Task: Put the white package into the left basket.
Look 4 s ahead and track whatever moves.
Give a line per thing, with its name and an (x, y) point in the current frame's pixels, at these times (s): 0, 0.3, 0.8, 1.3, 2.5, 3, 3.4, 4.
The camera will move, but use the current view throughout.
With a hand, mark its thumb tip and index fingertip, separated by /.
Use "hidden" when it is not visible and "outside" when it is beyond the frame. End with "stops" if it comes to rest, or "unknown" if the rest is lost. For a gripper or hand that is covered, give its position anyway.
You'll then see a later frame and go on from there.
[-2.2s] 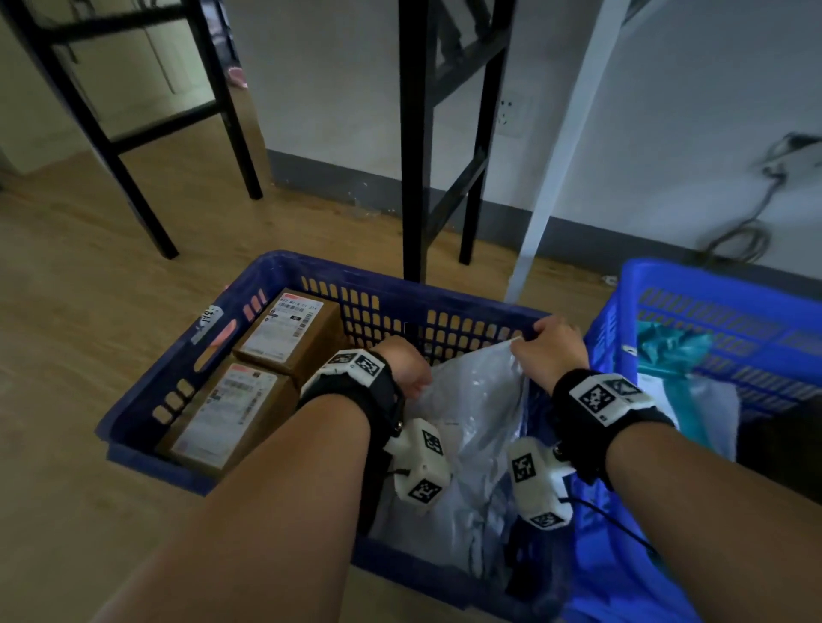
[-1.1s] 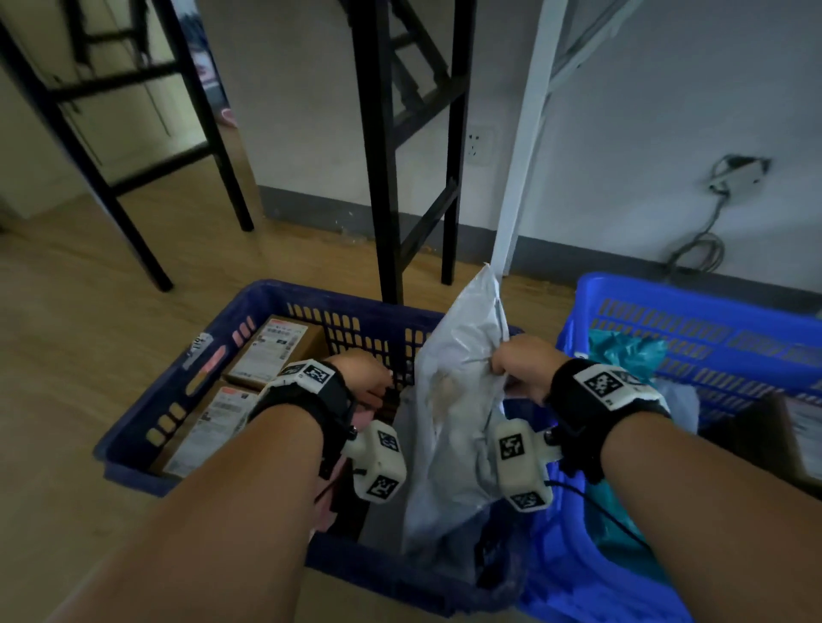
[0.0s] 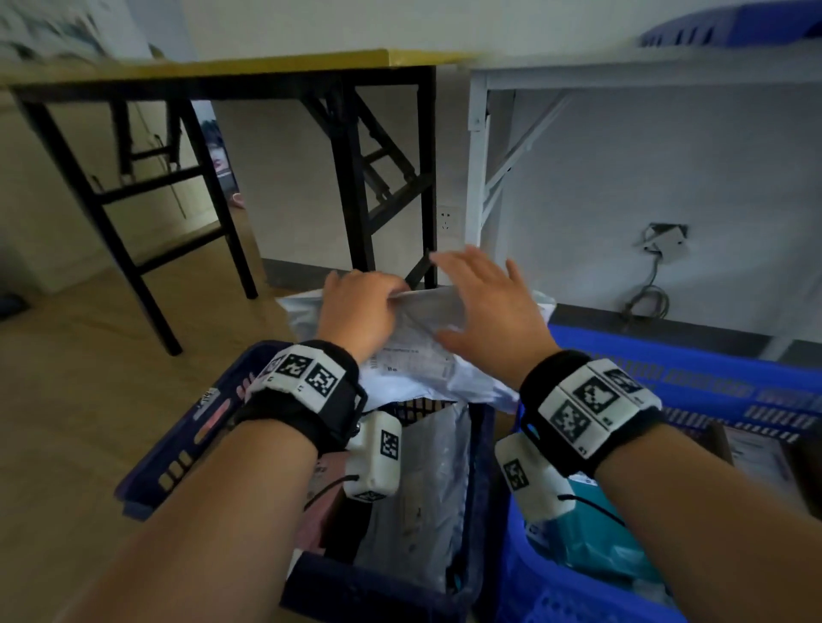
white plastic mailer: (417, 347) (428, 364) (431, 293) (430, 318) (430, 322) (394, 350) (304, 401) (292, 439)
left hand: (386, 291)/(410, 295) (389, 295)/(397, 258) (389, 315)/(382, 323) (386, 335)/(378, 332) (389, 335)/(379, 335) (343, 347)/(328, 345) (238, 394)/(234, 381) (283, 426)/(282, 412)
right hand: (437, 328)/(436, 254) (476, 326)/(477, 329) (493, 317)/(490, 312) (471, 342)/(477, 335) (471, 343)/(482, 339) (461, 370)/(457, 362) (384, 413)/(376, 407) (403, 411)/(401, 417)

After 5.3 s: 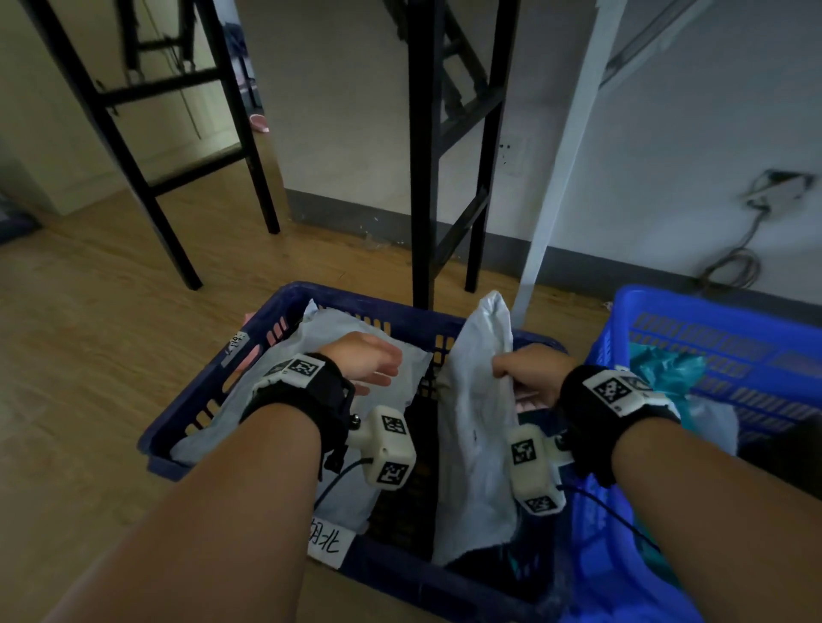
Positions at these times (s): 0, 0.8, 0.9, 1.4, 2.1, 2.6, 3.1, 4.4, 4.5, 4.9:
white plastic mailer: (475, 430) (543, 408) (547, 365) (564, 215) (583, 237) (544, 256) (399, 342) (300, 370) stops
left hand: (402, 355)/(403, 356) (482, 299)/(473, 304) (449, 273)/(445, 281) (429, 243)/(416, 249) (460, 251)/(440, 239) (443, 275)/(406, 236) (314, 343)/(306, 325) (390, 366)/(384, 348) (397, 383)/(395, 366) (403, 391)/(404, 380)
right hand: (496, 376)/(490, 376) (549, 306)/(552, 297) (578, 270)/(582, 264) (595, 269)/(596, 289) (593, 293)/(593, 288) (569, 301)/(568, 296) (478, 350)/(472, 341) (507, 390)/(512, 387) (506, 403)/(510, 402) (483, 436)/(489, 436)

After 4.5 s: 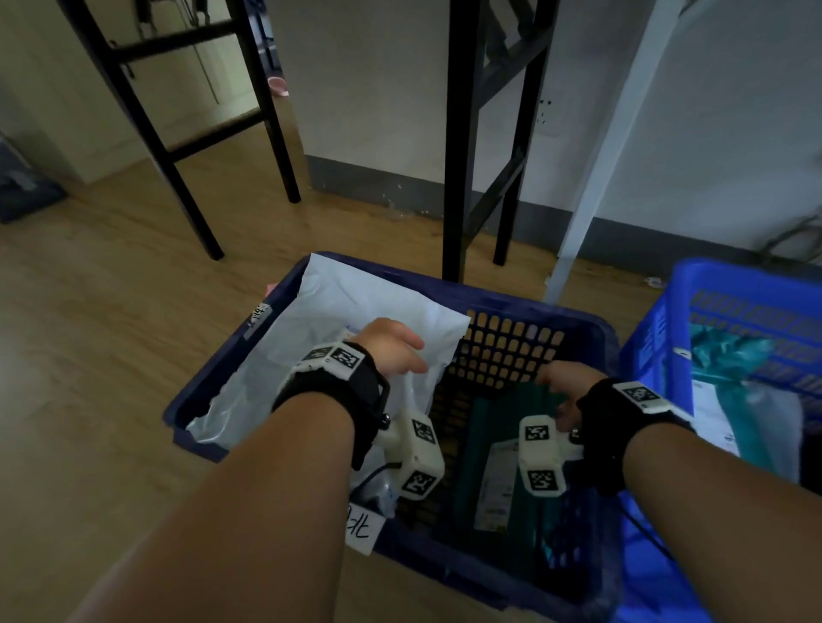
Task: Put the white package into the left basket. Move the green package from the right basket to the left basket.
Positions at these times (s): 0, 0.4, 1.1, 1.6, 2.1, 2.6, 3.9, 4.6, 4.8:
green mailer with yellow-marked label: (501, 475) (496, 463) (486, 443) (523, 454) (579, 438) (527, 297) (646, 297) outside outside
left hand: (427, 362)/(424, 344) (433, 371)/(434, 358) (433, 352)/(433, 344) (504, 322)/(511, 294) (588, 374)/(579, 359) (462, 279)/(471, 294) (600, 308)/(589, 301) outside outside
right hand: (542, 386)/(546, 384) (516, 419)/(522, 418) (504, 425)/(521, 418) (577, 386)/(589, 385) (635, 374)/(617, 353) (727, 307)/(735, 300) (709, 334)/(698, 324) outside outside

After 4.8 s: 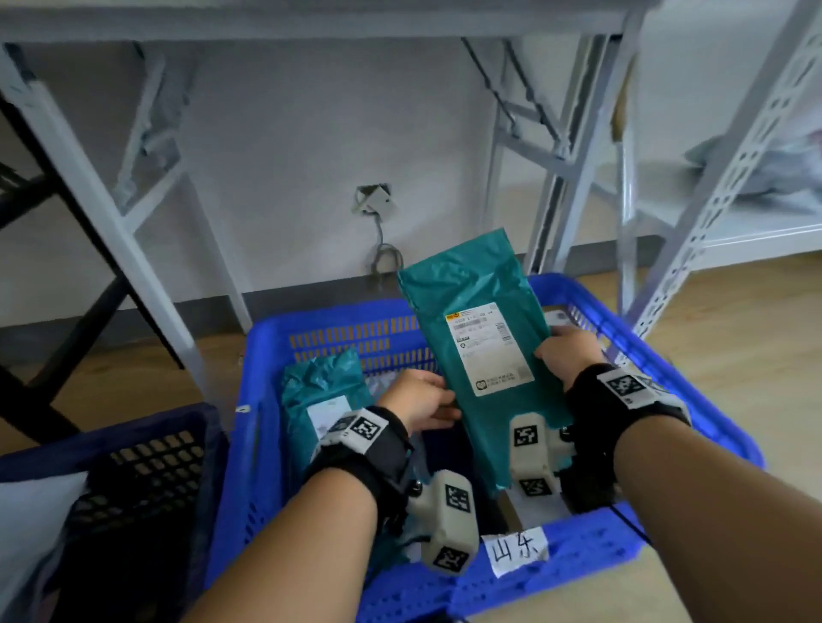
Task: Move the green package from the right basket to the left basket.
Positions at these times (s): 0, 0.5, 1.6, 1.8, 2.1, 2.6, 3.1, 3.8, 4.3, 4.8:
green mailer with yellow-marked label: (488, 353) (564, 366) (491, 324) stops
green mailer with white barcode label: (221, 548) (221, 548) (221, 548) (221, 548) (231, 542) (257, 554) (176, 561) (96, 477) (88, 423) (94, 445)
left hand: (450, 397)/(452, 388) (493, 402)/(505, 391) (139, 480)/(148, 481) (157, 521)/(174, 491) (196, 520)/(209, 500) (233, 518)/(236, 514) (126, 497)/(116, 498) outside (20, 443)/(29, 415) (43, 440)/(59, 424)
right hand: (546, 352)/(535, 341) (596, 358)/(587, 357) (228, 404)/(223, 418) (213, 404)/(217, 415) (173, 431)/(173, 452) (170, 435)/(163, 447) (165, 443)/(161, 451) (103, 476)/(103, 438) (103, 451)/(98, 426) (105, 432)/(110, 410)

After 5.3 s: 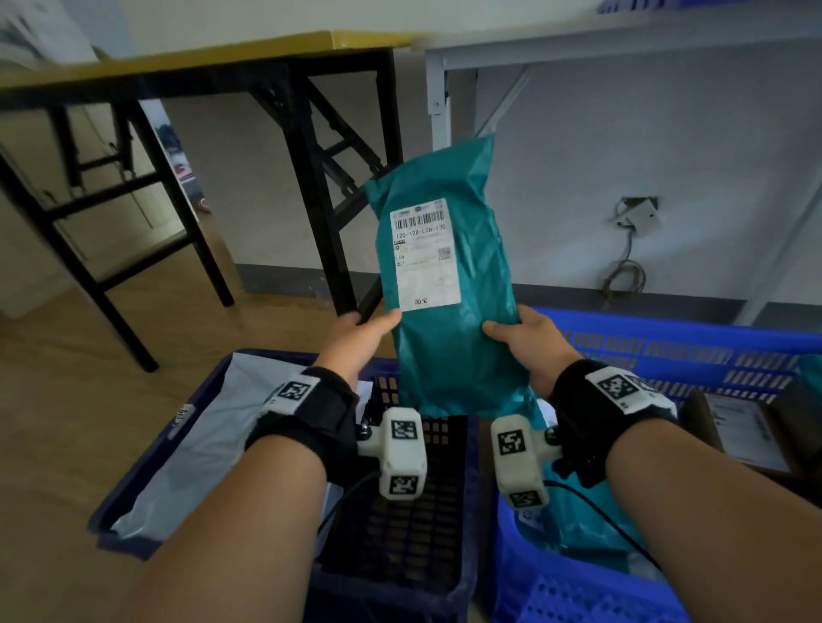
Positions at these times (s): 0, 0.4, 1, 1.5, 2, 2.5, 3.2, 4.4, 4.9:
white plastic mailer: (218, 437) (218, 437) (218, 437) (218, 437) (218, 437) (218, 437) (305, 417) (433, 456) (438, 463)
green mailer with white barcode label: (443, 283) (442, 348) (440, 349) (401, 438) (383, 431) (252, 428) (253, 440) (395, 480) (409, 502)
left hand: (407, 307)/(380, 314) (409, 344)/(410, 338) (417, 350)/(415, 333) (380, 428)/(369, 423) (362, 425)/(362, 424) (233, 421)/(230, 417) (243, 427)/(213, 428) (384, 480)/(367, 471) (387, 500)/(376, 501)
right hand: (482, 325)/(482, 315) (466, 362)/(455, 350) (468, 354)/(458, 344) (469, 361)/(465, 367) (438, 386)/(435, 388) (340, 438)/(349, 445) (297, 412)/(306, 429) (427, 355)/(420, 350) (422, 377)/(417, 381)

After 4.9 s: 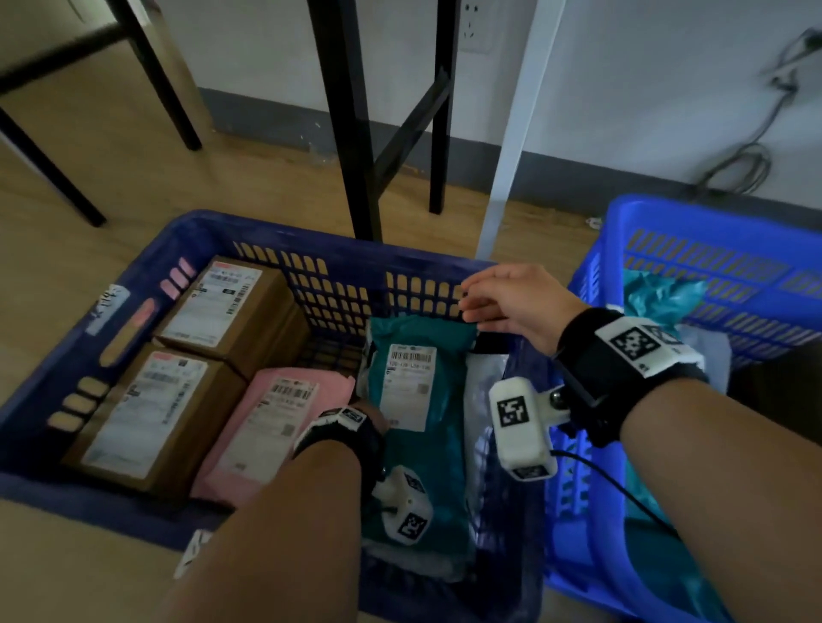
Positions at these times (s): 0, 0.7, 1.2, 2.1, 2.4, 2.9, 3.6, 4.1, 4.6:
green mailer with white barcode label: (421, 430) (438, 443) (411, 468) stops
small pink mailer: (272, 433) (272, 433) (323, 407) (414, 361) (433, 376) (415, 373) (456, 404) stops
left hand: (393, 421)/(378, 417) (424, 442)/(419, 381) (382, 349)/(389, 350) (357, 330)/(351, 346) (369, 378)/(367, 376) (387, 389)/(382, 389) (443, 399)/(425, 388) (411, 378)/(369, 357) (433, 388)/(422, 394)
right hand: (468, 286)/(458, 290) (468, 300)/(462, 306) (462, 308)/(456, 314) (462, 317)/(467, 317) (442, 328)/(448, 316) (461, 330)/(465, 342) (458, 309)/(450, 317) (472, 299)/(464, 302) (468, 301)/(461, 307)

